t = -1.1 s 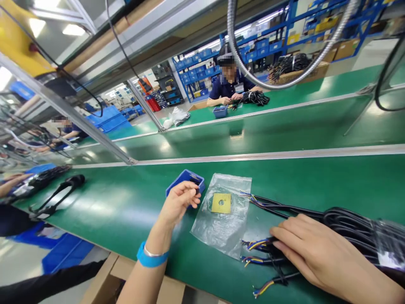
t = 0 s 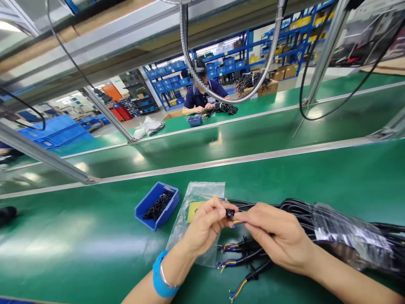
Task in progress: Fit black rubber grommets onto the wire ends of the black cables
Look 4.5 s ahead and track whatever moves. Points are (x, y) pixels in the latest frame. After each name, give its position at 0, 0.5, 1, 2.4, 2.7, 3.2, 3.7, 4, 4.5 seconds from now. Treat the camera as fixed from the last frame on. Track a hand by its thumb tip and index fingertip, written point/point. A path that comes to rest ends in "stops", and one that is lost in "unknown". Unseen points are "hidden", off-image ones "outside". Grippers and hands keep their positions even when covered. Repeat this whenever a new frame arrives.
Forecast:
black rubber grommet: (230, 215) (226, 224) (228, 226) (235, 222) (233, 222) (241, 227) (240, 229) (246, 235) (241, 222)
black cable with colored wire ends: (244, 221) (236, 225) (237, 224) (244, 224) (241, 224) (237, 226) (242, 229) (243, 236) (238, 222)
left hand: (229, 211)/(222, 215) (225, 220)/(218, 225) (225, 228)/(221, 222) (233, 222)/(231, 215) (229, 215)/(229, 219) (234, 219)/(229, 215) (243, 232)/(240, 221) (249, 240)/(245, 227) (242, 223)/(239, 222)
right hand: (250, 226)/(235, 217) (242, 228)/(230, 218) (243, 224)/(236, 218) (250, 224)/(247, 225) (250, 225)/(248, 231) (250, 227)/(243, 226) (252, 227)/(251, 234) (257, 234)/(259, 245) (248, 227)/(248, 232)

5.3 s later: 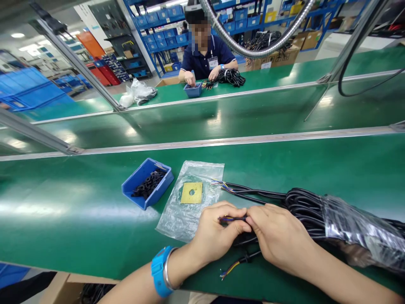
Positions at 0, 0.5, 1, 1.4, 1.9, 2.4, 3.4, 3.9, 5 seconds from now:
black rubber grommet: (246, 219) (243, 214) (245, 213) (249, 223) (242, 229) (242, 226) hidden hidden hidden
black rubber grommet: hidden hidden hidden hidden hidden hidden hidden (151, 170) (233, 205)
black cable with colored wire ends: (240, 219) (238, 212) (240, 212) (241, 222) (239, 228) (238, 227) hidden hidden hidden
black cable with colored wire ends: hidden hidden (237, 193) (237, 193) (241, 194) (239, 203) (241, 224) (247, 225) (252, 213)
left hand: (252, 226)/(249, 218) (243, 219)/(238, 211) (248, 222)/(244, 211) (247, 229)/(247, 221) (242, 248)/(245, 242) (231, 209)/(230, 187) (145, 180)/(148, 179) (154, 175)/(153, 167) (234, 205)/(223, 205)
right hand: (255, 217)/(255, 231) (252, 217)/(247, 221) (252, 216)/(246, 219) (254, 219)/(255, 234) (255, 207)/(254, 208) (249, 205)/(247, 210) (263, 221)/(246, 219) (268, 220)/(247, 221) (255, 215)/(241, 208)

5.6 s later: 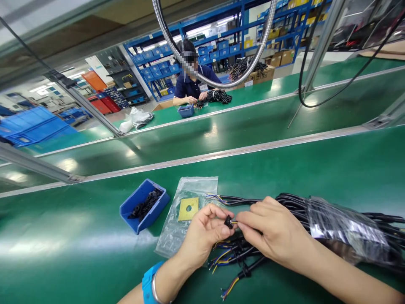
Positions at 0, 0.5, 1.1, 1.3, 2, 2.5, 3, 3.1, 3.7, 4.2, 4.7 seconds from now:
black rubber grommet: (228, 222) (230, 221) (233, 219) (239, 213) (250, 219) (245, 210) (238, 212) (239, 212) (250, 220) stops
black cable with colored wire ends: (239, 222) (239, 221) (248, 219) (246, 214) (247, 219) (243, 210) (246, 212) (246, 212) (246, 221) stops
left hand: (232, 232)/(222, 219) (233, 232)/(221, 219) (239, 230)/(225, 209) (244, 221)/(234, 208) (257, 228)/(248, 214) (248, 208)/(244, 209) (238, 206)/(237, 209) (240, 208)/(239, 210) (259, 230)/(249, 218) (263, 225)/(253, 217) (258, 229)/(249, 218)
right hand: (243, 221)/(243, 228) (244, 220)/(246, 227) (257, 218)/(252, 219) (255, 215)/(258, 223) (267, 220)/(265, 232) (256, 214)/(255, 222) (253, 214)/(254, 218) (254, 211)/(253, 217) (269, 221)/(264, 232) (267, 219)/(263, 232) (260, 216)/(263, 229)

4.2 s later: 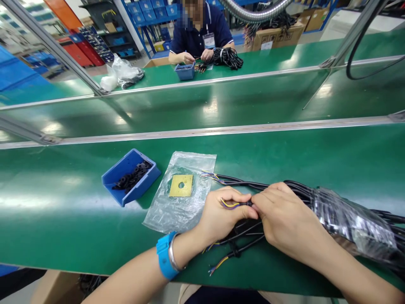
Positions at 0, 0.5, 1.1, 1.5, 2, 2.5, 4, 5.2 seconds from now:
black rubber grommet: (250, 203) (246, 203) (247, 203) (246, 200) (242, 204) (242, 203) (230, 223) (230, 223)
black cable with colored wire ends: (244, 203) (241, 204) (241, 203) (239, 198) (236, 201) (236, 201) (228, 220) (222, 226)
black cable with colored wire ends: hidden hidden hidden hidden hidden (234, 188) (234, 193) (229, 211)
left hand: (263, 214)/(252, 203) (255, 217)/(247, 204) (254, 218)/(248, 199) (230, 199)/(232, 180) (238, 201)/(236, 198) (240, 203)/(236, 200) (229, 214)/(227, 222) (142, 173)/(143, 170)
right hand: (266, 207)/(259, 218) (259, 203)/(260, 216) (257, 203)/(260, 215) (254, 202)/(257, 211) (249, 206)/(252, 211) (248, 205)/(248, 206) (250, 189)/(253, 193) (234, 215)/(235, 209)

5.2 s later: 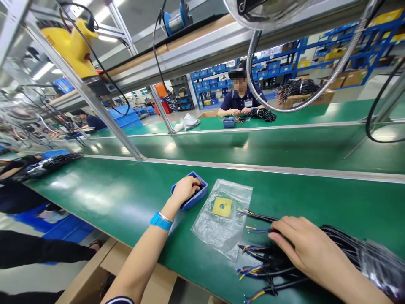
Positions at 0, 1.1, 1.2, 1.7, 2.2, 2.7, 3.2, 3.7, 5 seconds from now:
black rubber grommet: hidden (228, 205) (236, 205) (263, 220) (267, 226) (270, 222) (273, 225) (278, 222) (275, 221)
black cable with colored wire ends: (268, 231) (272, 225) (271, 222) (276, 226) (274, 228) (277, 223) (277, 226) (276, 223) (279, 223)
left hand: (198, 188)/(199, 186) (226, 208)/(233, 197) (233, 204)/(238, 192) (265, 227)/(265, 214) (269, 234)/(265, 220) (275, 232)/(267, 218) (279, 230)/(275, 218) (284, 229)/(281, 220) (281, 226)/(277, 216)
right hand: (274, 233)/(273, 233) (279, 228)/(270, 223) (285, 226)/(270, 218) (280, 227)/(273, 225) (278, 228)/(272, 228) (286, 226)/(280, 227) (285, 228)/(285, 237) (285, 226)/(285, 238) (287, 225)/(289, 239)

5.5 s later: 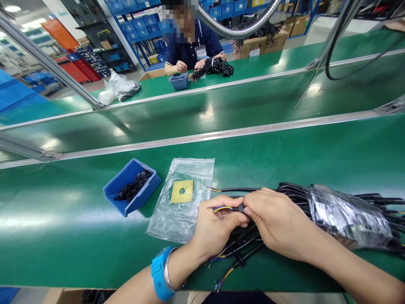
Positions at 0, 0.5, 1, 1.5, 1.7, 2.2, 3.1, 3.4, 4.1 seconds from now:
black rubber grommet: (242, 208) (240, 198) (244, 207) (237, 207) (237, 206) (240, 212) (229, 229) stops
black cable with colored wire ends: (236, 209) (234, 200) (237, 207) (232, 207) (232, 207) (235, 213) (226, 228) stops
black cable with colored wire ends: (230, 189) (230, 189) (230, 189) (230, 189) (230, 189) (230, 189) (220, 180) (220, 195) (212, 214)
left hand: (252, 220)/(244, 205) (245, 205)/(239, 196) (250, 214)/(245, 201) (229, 223)/(230, 198) (233, 213)/(231, 200) (240, 219)/(241, 212) (210, 196)/(206, 175) (216, 200)/(215, 185) (212, 211)/(209, 206)
right hand: (250, 207)/(252, 220) (251, 198)/(249, 211) (254, 204)/(251, 218) (244, 206)/(242, 211) (244, 207)/(242, 212) (247, 209)/(252, 222) (237, 192)/(238, 193) (230, 197)/(227, 197) (222, 211)/(207, 210)

